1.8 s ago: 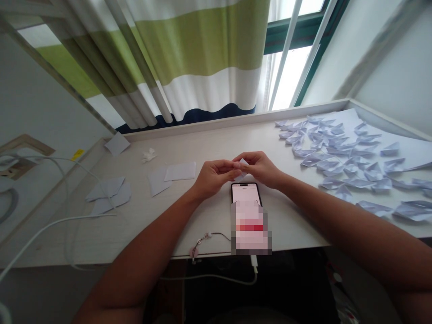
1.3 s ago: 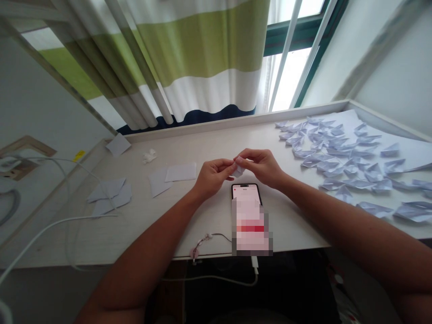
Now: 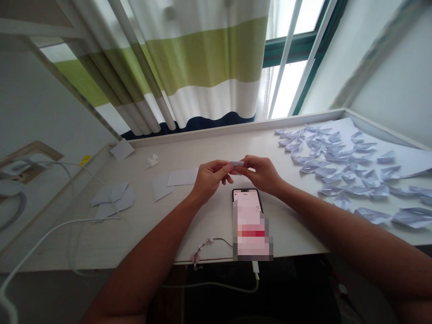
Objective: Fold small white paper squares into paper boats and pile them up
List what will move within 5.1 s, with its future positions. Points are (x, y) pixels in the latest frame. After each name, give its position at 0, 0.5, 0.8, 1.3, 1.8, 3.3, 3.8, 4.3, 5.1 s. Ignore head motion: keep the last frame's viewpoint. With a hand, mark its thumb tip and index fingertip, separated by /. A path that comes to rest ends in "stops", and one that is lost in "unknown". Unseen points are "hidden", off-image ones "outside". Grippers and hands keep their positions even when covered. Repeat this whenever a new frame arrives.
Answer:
small folded white paper: (236, 167) (234, 161) (237, 162) (239, 161) (238, 161) (231, 164) (233, 163) (231, 166) (229, 175)
right hand: (233, 168)/(240, 174) (232, 170)/(232, 168) (232, 168)/(236, 168) (234, 170)/(238, 158) (235, 166)/(237, 158) (233, 169)/(225, 166) (234, 170)/(230, 162) (232, 168)/(230, 167) (230, 173)/(233, 176)

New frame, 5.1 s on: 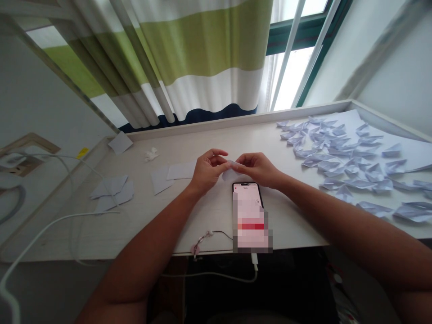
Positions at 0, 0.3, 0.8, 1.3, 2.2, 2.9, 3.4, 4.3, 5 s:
small folded white paper: (229, 168) (231, 165) (231, 162) (233, 160) (235, 161) (235, 161) (234, 156) (234, 163) (234, 164)
left hand: (236, 164)/(228, 156) (236, 161)/(233, 164) (233, 157)/(225, 155) (237, 164)/(233, 155) (236, 160)/(233, 160) stops
right hand: (230, 166)/(233, 170) (229, 165)/(234, 168) (232, 172)/(228, 165) (235, 165)/(232, 159) (237, 157)/(238, 161) (233, 161)/(238, 165) (237, 155)/(235, 158) (236, 161)/(237, 160) (233, 164)/(233, 157)

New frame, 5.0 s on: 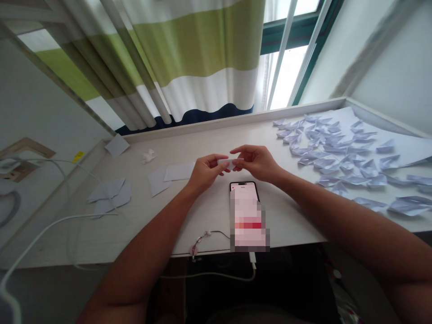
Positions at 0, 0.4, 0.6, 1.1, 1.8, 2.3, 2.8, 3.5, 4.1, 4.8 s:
small folded white paper: (231, 164) (231, 163) (228, 160) (231, 159) (227, 156) (228, 157) (226, 160) (222, 163) (227, 154) (228, 155)
left hand: (233, 163)/(228, 160) (231, 159)/(229, 162) (228, 154)/(224, 158) (235, 166)/(229, 164) (233, 157)/(227, 153) (234, 159)/(225, 161) (232, 160)/(228, 159) (230, 163)/(230, 157) (225, 155)/(215, 156) (227, 158)/(222, 158)
right hand: (229, 164)/(230, 157) (231, 161)/(234, 166) (231, 160)/(231, 163) (229, 164)/(232, 155) (230, 156)/(228, 154) (228, 160)/(233, 155) (229, 160)/(231, 160) (231, 161)/(229, 168) (232, 156)/(234, 161) (232, 157)/(235, 160)

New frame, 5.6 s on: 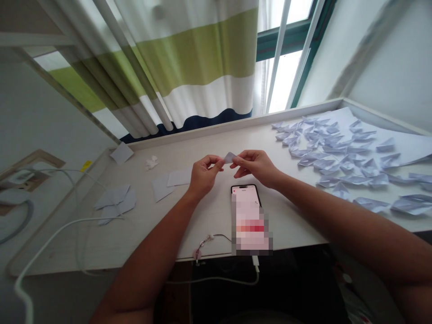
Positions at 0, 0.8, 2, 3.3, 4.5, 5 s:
small folded white paper: (230, 158) (228, 158) (232, 157) (231, 166) (237, 172) (235, 168)
left hand: (229, 160)/(224, 163) (228, 160)/(221, 157) (231, 165)/(232, 162) (231, 164)/(231, 161) (244, 177)/(236, 166) (239, 173)/(231, 168)
right hand: (232, 159)/(233, 163) (231, 158)/(233, 163) (236, 154)/(237, 156) (234, 165)/(228, 160) (230, 166)/(239, 172) (234, 157)/(235, 168)

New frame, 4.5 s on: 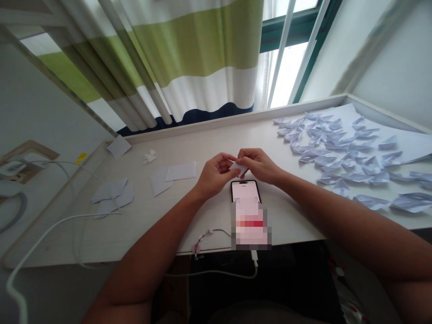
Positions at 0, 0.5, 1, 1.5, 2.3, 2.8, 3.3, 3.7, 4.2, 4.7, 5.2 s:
small folded white paper: (238, 167) (235, 163) (230, 161) (234, 159) (231, 157) (231, 160) (229, 156) (230, 157) (229, 158) (232, 163) (233, 163)
left hand: (244, 172)/(236, 161) (240, 169)/(231, 163) (232, 160)/(228, 155) (237, 164)/(233, 156) (236, 159)/(231, 157) (234, 155)/(228, 156) (230, 153)/(228, 156) (233, 156)/(229, 154) (233, 158)/(228, 154) (230, 161)/(229, 160) (236, 161)/(231, 161)
right hand: (230, 161)/(240, 167) (235, 151)/(235, 163) (230, 168)/(225, 163) (231, 156)/(234, 161) (231, 157)/(234, 158) (229, 160)/(236, 153) (232, 155)/(229, 158) (231, 158)/(231, 158) (233, 158)/(232, 158) (234, 161)/(234, 160) (230, 159)/(234, 164)

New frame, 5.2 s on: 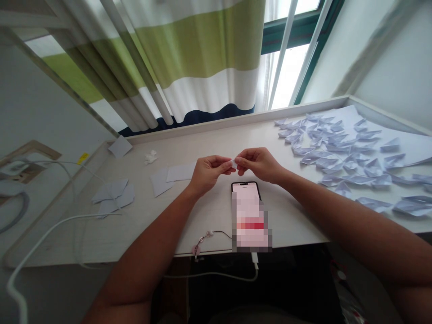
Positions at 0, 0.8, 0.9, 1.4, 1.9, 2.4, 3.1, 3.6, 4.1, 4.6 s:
small folded white paper: (234, 165) (235, 161) (236, 161) (234, 164) (234, 160) (234, 158) (232, 163) (229, 160) (228, 156) (232, 157)
left hand: (237, 163)/(232, 162) (237, 163)/(233, 163) (236, 162)/(233, 162) (233, 166)/(235, 163) (235, 163)/(234, 166) (236, 167)/(238, 160) (237, 161)/(234, 156) (234, 163)/(232, 159) (231, 156)/(229, 154) (235, 157)/(229, 156)
right hand: (231, 161)/(235, 165) (228, 163)/(235, 164) (227, 163)/(235, 161) (232, 160)/(234, 163) (236, 150)/(235, 157) (231, 159)/(231, 157) (232, 163)/(229, 157) (233, 164)/(230, 161) (229, 159)/(228, 159) (228, 162)/(231, 159)

